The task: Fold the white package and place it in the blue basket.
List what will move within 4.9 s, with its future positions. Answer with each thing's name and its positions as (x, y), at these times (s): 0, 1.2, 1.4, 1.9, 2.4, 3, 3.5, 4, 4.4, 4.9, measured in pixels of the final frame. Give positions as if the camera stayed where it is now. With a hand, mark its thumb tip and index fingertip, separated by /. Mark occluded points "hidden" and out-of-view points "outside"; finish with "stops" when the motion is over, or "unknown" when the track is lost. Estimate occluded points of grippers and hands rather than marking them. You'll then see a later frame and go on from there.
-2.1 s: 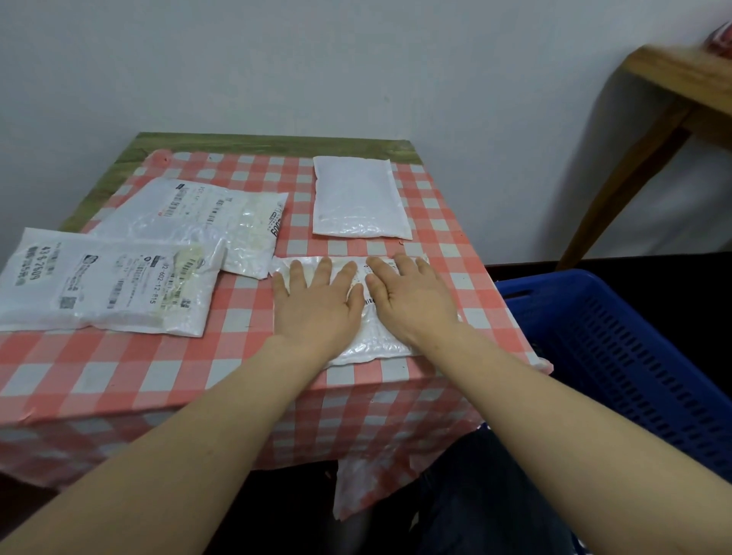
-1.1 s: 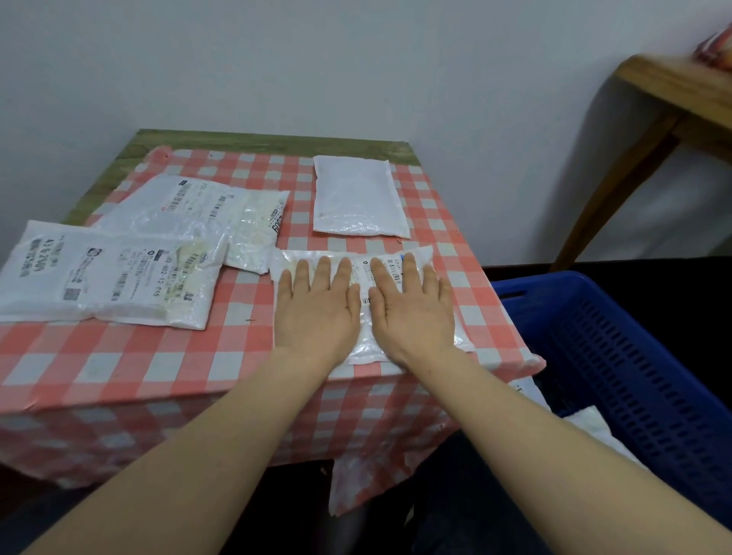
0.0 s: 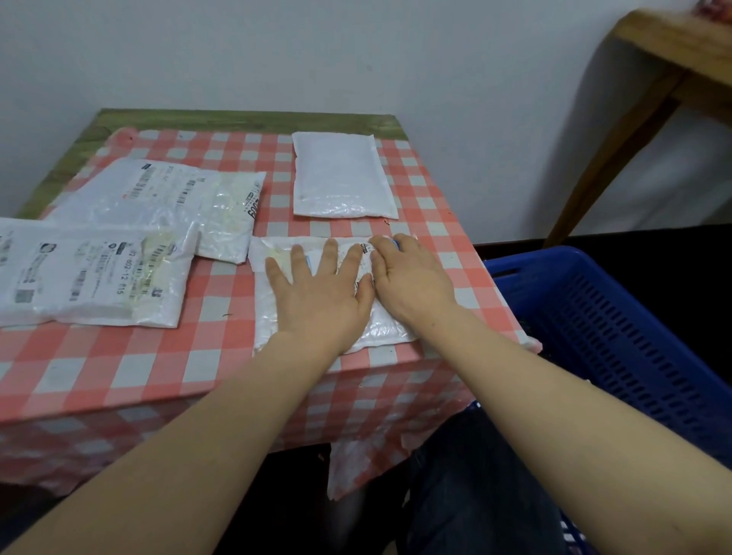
white bubble mailer with blue-marked label: (352, 294) (384, 280) (490, 260) (707, 384) (654, 481) (591, 505) (614, 506) (614, 506) hidden hidden
left hand: (364, 271)/(355, 235) (381, 259)/(348, 202) (413, 224)/(334, 173) (602, 322)/(606, 306) (630, 399)/(607, 355) (611, 405)/(592, 366) (615, 387)/(593, 346) (544, 307)/(537, 261) (315, 245)/(307, 203) (238, 237)/(235, 205)
right hand: (378, 251)/(375, 236) (422, 238)/(434, 188) (521, 234)/(540, 196) (654, 364)/(650, 339) (610, 454)/(612, 451) (603, 503)/(594, 480) (608, 458)/(596, 445) (575, 284)/(550, 266) (372, 207)/(351, 201) (340, 209)/(334, 212)

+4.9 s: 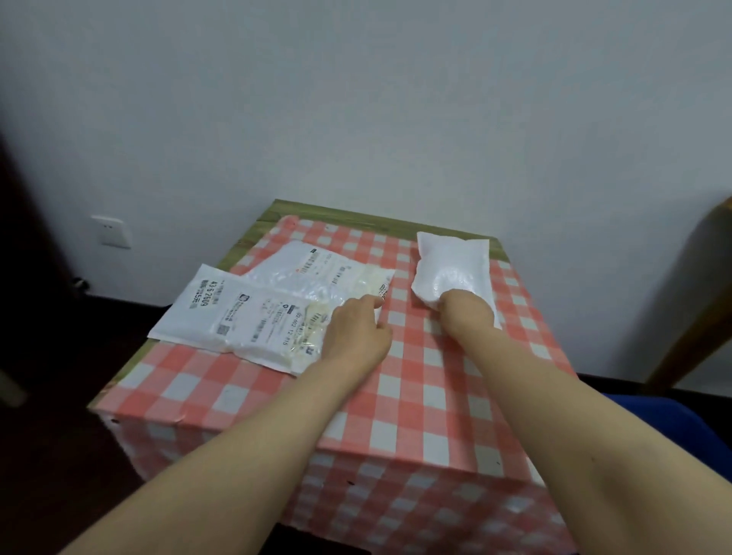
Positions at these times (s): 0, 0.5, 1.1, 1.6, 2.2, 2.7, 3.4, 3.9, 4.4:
white padded mailer with barcode label: (454, 275) (496, 294) (479, 352) (454, 362) (449, 370) (452, 370) (453, 395) (445, 392) (449, 385)
left hand: (378, 322)/(378, 295) (437, 299)/(397, 280) (476, 356)/(463, 343) (463, 342)/(454, 314) (456, 359)/(448, 333) (445, 365)/(414, 334) (441, 360)/(427, 329) (450, 410)/(430, 344) (453, 383)/(436, 371)
right hand: (451, 313)/(443, 313) (562, 295)/(558, 287) (544, 346)/(544, 344) (481, 346)/(470, 325) (469, 358)/(462, 337) (458, 380)/(460, 338) (466, 369)/(479, 339) (457, 407)/(446, 345) (464, 377)/(469, 364)

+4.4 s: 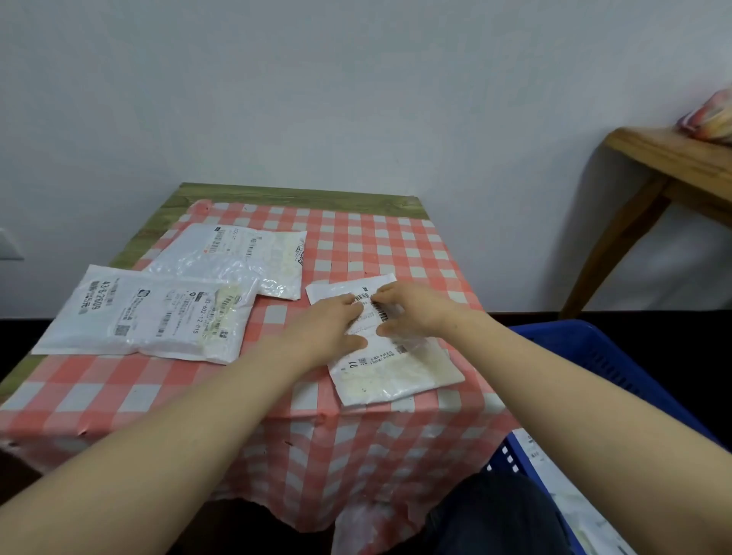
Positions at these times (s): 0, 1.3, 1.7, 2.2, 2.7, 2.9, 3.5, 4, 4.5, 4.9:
white padded mailer with barcode label: (377, 341) (379, 343) (377, 335) (379, 320) (375, 339) (377, 342) (375, 337) (368, 322) (372, 331) (374, 332)
left hand: (365, 336)/(349, 328) (362, 323)/(355, 301) (353, 299)/(322, 273) (359, 260)/(340, 268) (355, 314)/(344, 284) (355, 314)/(349, 281) (366, 340)/(349, 314) (360, 327)/(355, 306) (366, 347)/(356, 317) (356, 332)/(353, 283)
right hand: (377, 329)/(383, 317) (375, 313)/(376, 299) (386, 282)/(385, 278) (389, 297)/(403, 239) (376, 303)/(370, 281) (376, 306)/(364, 282) (372, 332)/(374, 297) (375, 328)/(380, 320) (366, 346)/(373, 317) (371, 317)/(363, 295)

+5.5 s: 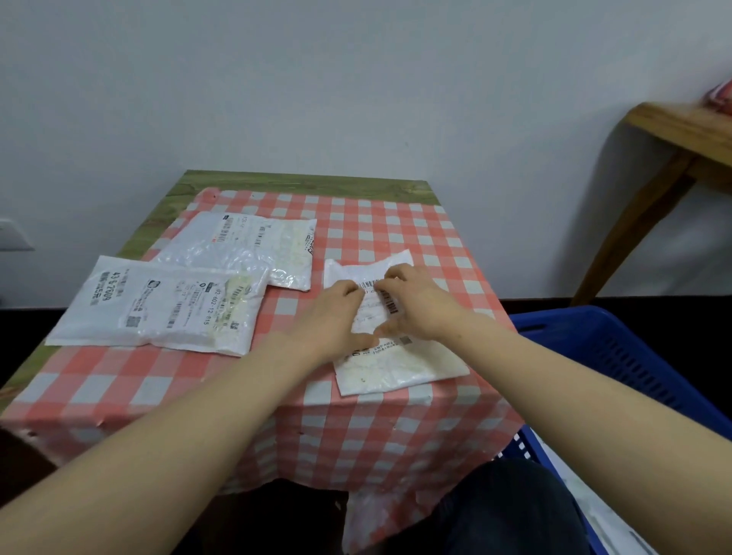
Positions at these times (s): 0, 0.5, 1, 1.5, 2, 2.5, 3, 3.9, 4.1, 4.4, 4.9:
white padded mailer with barcode label: (387, 326) (388, 329) (389, 325) (389, 333) (390, 331) (396, 312) (395, 299) (404, 307) (398, 304) (377, 294) (383, 306)
left hand: (380, 334)/(366, 287) (370, 313)/(365, 301) (369, 324)/(358, 278) (375, 331)/(365, 289) (365, 309)/(357, 290) (365, 256)/(359, 248) (369, 228)/(367, 234) (387, 224)/(385, 236) (385, 225)/(388, 237) (346, 223)/(349, 228) (345, 232)/(344, 233)
right hand: (372, 330)/(376, 286) (372, 320)/(375, 301) (376, 304)/(371, 275) (375, 324)/(376, 283) (377, 317)/(380, 297) (407, 244)/(410, 256) (394, 232)/(409, 241) (410, 230)/(418, 240) (407, 227)/(417, 237) (401, 243)/(426, 211) (379, 265)/(388, 262)

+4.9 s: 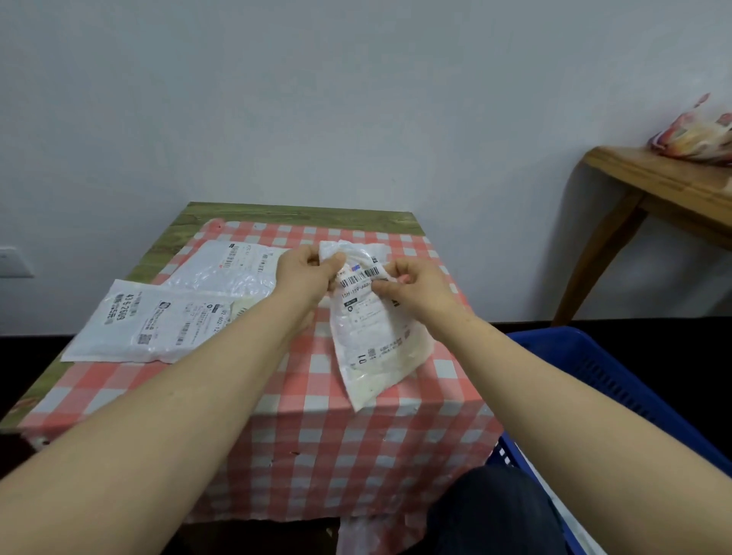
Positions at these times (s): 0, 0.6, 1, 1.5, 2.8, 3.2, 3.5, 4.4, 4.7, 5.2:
white padded mailer with barcode label: (373, 320) (369, 318) (355, 324) (344, 328) (362, 335) (357, 341) (354, 340) (356, 327) (353, 330) (351, 331)
left hand: (339, 255)/(338, 257) (368, 298)/(361, 277) (356, 311)/(325, 280) (314, 277)/(324, 279) (351, 297)/(352, 283) (352, 318)/(345, 295) (352, 320)/(346, 298) (358, 296)/(353, 277) (356, 308)/(357, 290) (354, 310)/(355, 296)
right hand: (369, 284)/(376, 280) (378, 294)/(365, 274) (380, 297)/(401, 290) (355, 282)/(353, 295) (377, 290)/(373, 286) (365, 312)/(363, 294) (363, 315)/(361, 297) (378, 299)/(375, 279) (366, 312)/(366, 293) (366, 315)/(365, 298)

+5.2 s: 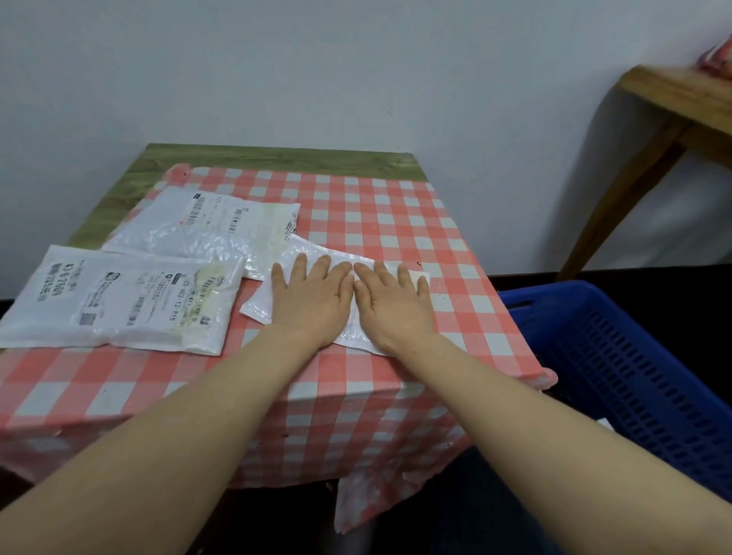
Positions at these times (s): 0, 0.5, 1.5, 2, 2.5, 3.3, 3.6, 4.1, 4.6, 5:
white padded mailer with barcode label: (343, 299) (344, 299) (342, 298) (344, 299) (341, 302) (344, 301) (338, 299) (336, 300) (340, 303) (370, 255)
left hand: (346, 275)/(347, 257) (347, 277)/(347, 259) (337, 268)/(340, 252) (338, 263)/(323, 248) (341, 275)/(334, 255) (342, 278)/(331, 255) (325, 272)/(310, 246) (325, 275)/(312, 252) (324, 272)/(305, 245) (286, 202)/(263, 174)
right hand: (360, 281)/(359, 260) (360, 282)/(358, 263) (351, 299)/(364, 271) (369, 265)/(365, 247) (359, 274)/(353, 261) (363, 277)/(371, 257) (343, 291)/(348, 262) (343, 291)/(347, 267) (336, 288)/(360, 243) (375, 219)/(393, 214)

